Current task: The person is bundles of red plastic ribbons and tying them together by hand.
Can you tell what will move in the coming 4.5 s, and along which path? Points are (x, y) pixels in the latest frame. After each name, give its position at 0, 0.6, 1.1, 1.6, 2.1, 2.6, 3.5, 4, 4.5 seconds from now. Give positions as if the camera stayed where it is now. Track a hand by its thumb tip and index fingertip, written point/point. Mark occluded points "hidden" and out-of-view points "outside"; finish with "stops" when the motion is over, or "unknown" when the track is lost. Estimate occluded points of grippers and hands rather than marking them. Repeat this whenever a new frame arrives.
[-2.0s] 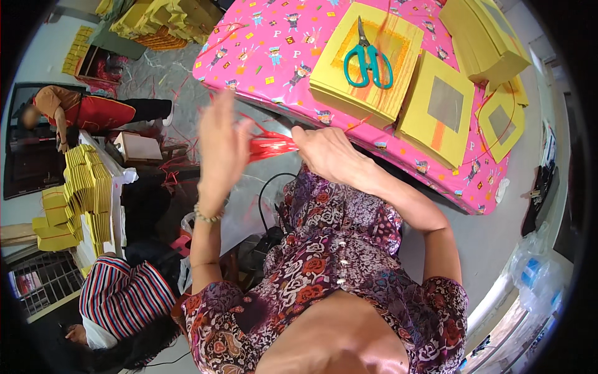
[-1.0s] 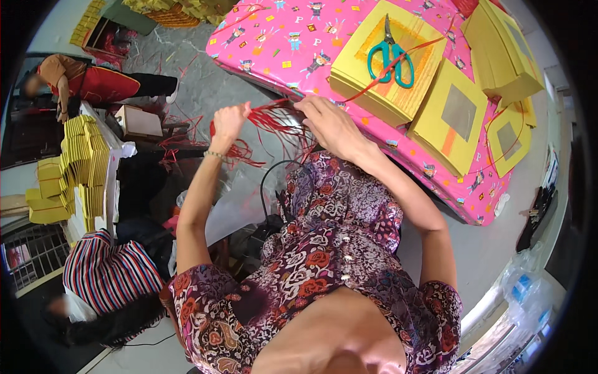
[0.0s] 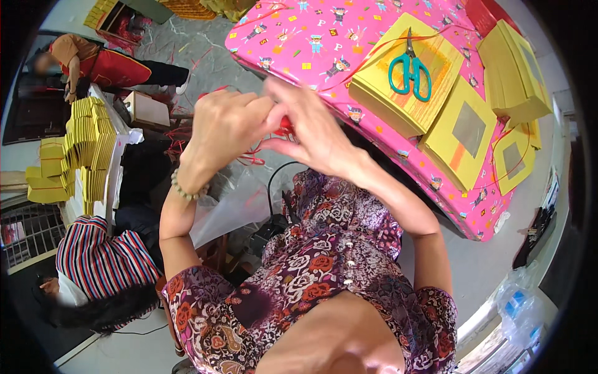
bundle of red plastic ribbons: (283, 124) (287, 112) (334, 126) (341, 124) (346, 134) (350, 126) (364, 133) (365, 81) (383, 58)
left hand: (277, 106)/(253, 114) (123, 89)/(132, 96) (338, 123)/(339, 95) (278, 121)/(260, 121) (350, 148)/(356, 115) (289, 131)/(287, 121) (372, 147)/(374, 129) (364, 95)/(368, 89) (381, 68)/(390, 49)
right hand: (275, 137)/(279, 85) (396, 167)/(401, 160) (344, 138)/(352, 131) (401, 152)/(405, 152) (357, 142)/(366, 131) (409, 149)/(414, 140) (380, 143)/(381, 131) (424, 89)/(427, 83) (395, 65)/(391, 49)

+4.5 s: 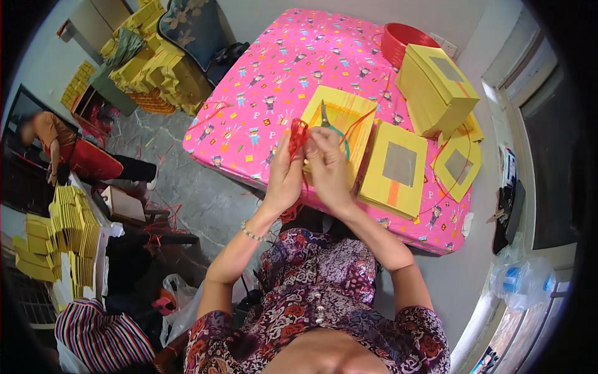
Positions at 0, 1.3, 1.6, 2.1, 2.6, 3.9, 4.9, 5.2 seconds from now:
bundle of red plastic ribbons: (297, 140) (250, 194) (242, 208) (241, 197) (281, 220) (289, 213) (315, 210) (312, 173)
left hand: (299, 149)/(302, 130) (259, 194)/(251, 190) (221, 186)/(215, 191) (159, 197)/(159, 201) (284, 215)/(274, 221) (241, 221)/(238, 217) (319, 223)/(319, 224) (307, 193)/(310, 199)
right hand: (305, 144)/(302, 131) (262, 203)/(265, 197) (259, 211)/(270, 203) (309, 206)/(312, 199) (284, 224)/(288, 214) (344, 216)/(351, 208) (329, 217)/(332, 204) (348, 167)/(348, 154)

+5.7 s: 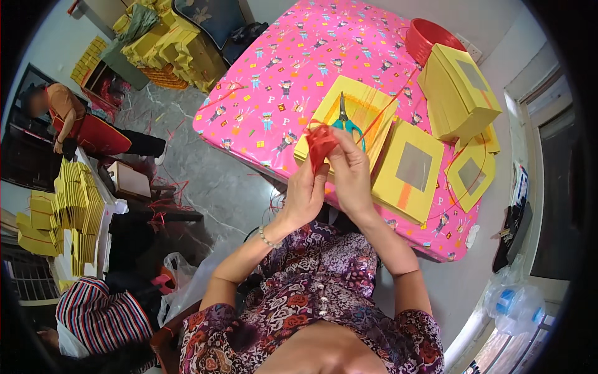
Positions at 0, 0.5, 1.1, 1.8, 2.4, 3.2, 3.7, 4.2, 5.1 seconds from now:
bundle of red plastic ribbons: (319, 148) (216, 165) (223, 212) (257, 210) (284, 210) (279, 197) (284, 220) (288, 199) (305, 214)
left hand: (322, 168)/(322, 149) (244, 168)/(260, 173) (164, 155)/(161, 157) (222, 197)/(205, 210) (285, 202)/(279, 206) (217, 193)/(214, 196) (293, 229)/(289, 206) (245, 214)/(233, 204) (316, 231)/(313, 214)
right hand: (328, 146)/(320, 133) (271, 198)/(273, 174) (294, 218)/(301, 214) (292, 228)/(300, 219) (284, 214)/(295, 206) (333, 206)/(340, 198) (302, 227)/(305, 214) (352, 204)/(354, 196) (333, 215)/(332, 206)

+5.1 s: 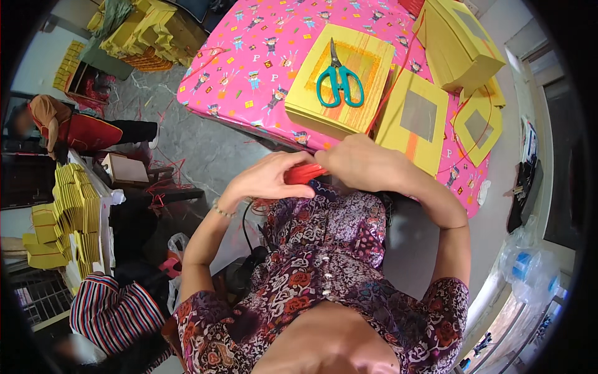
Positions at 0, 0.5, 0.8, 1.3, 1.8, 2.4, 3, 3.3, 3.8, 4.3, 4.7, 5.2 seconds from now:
bundle of red plastic ribbons: (304, 173) (297, 120) (305, 103) (224, 132) (193, 205) (239, 198) (262, 181) (263, 172) (285, 188) (274, 178) (297, 188) (289, 178)
left hand: (318, 191)/(313, 172) (307, 137)/(308, 145) (310, 120)/(305, 99) (223, 114)/(244, 117) (81, 212)/(107, 216) (203, 159)/(185, 138) (220, 171)/(217, 173) (197, 164)/(196, 170) (297, 194)/(286, 184) (218, 175)/(214, 179) (295, 197)/(299, 174) (246, 188)/(246, 174)
right hand: (336, 171)/(333, 161) (344, 102)/(343, 98) (314, 104)/(308, 93) (295, 109)/(306, 70) (252, 237)/(234, 208) (303, 181)/(315, 177) (306, 196)/(316, 186) (320, 185)/(330, 178) (293, 203)/(297, 191) (329, 188)/(339, 179) (309, 191)/(317, 181) (339, 189)/(350, 179)

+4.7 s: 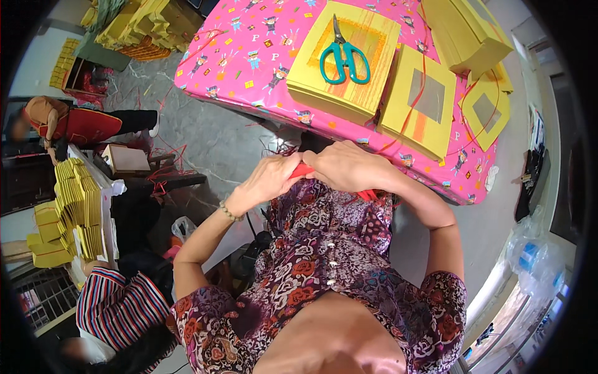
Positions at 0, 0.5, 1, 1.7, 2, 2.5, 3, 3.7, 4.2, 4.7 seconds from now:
bundle of red plastic ribbons: (301, 170) (292, 160) (312, 167) (312, 101) (304, 103) (179, 121) (179, 171) (291, 150) (256, 158) (265, 156)
left hand: (299, 180)/(303, 156) (248, 171)/(248, 157) (322, 174)/(325, 143) (317, 128)/(315, 101) (325, 127)/(325, 102) (194, 117)/(213, 128) (73, 174)/(85, 181) (296, 163)/(286, 158) (187, 149)/(183, 161) (190, 152)/(189, 150)
right hand: (313, 174)/(322, 162) (345, 171)/(356, 160) (328, 170)/(331, 157) (327, 94)/(317, 76) (322, 92)/(308, 71) (255, 188)/(255, 157) (298, 172)/(302, 169) (289, 177)/(297, 171) (324, 177)/(338, 170) (348, 170)/(358, 161)

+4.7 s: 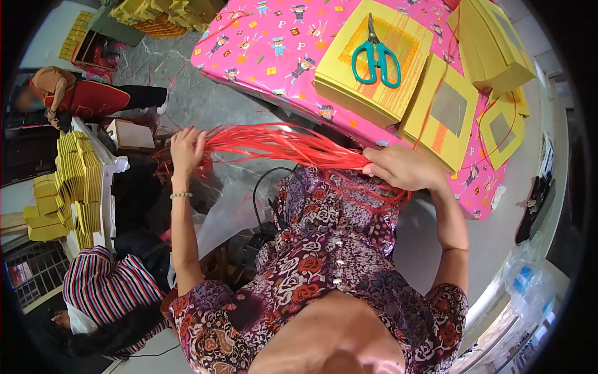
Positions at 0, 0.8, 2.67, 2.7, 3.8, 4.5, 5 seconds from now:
bundle of red plastic ribbons: (280, 147) (306, 157) (343, 92) (346, 90) (177, 182) (266, 166) (285, 159)
left hand: (201, 135)/(199, 132) (241, 155)/(240, 150) (337, 115)/(342, 113) (341, 114)/(345, 110) (41, 216)/(65, 229) (219, 123)/(202, 103) (272, 146)/(260, 147)
right hand: (365, 171)/(375, 163) (369, 173)/(381, 164) (375, 91)/(370, 82) (370, 90)/(363, 81) (302, 172)/(304, 159) (329, 155)/(331, 150) (298, 174)/(307, 159)

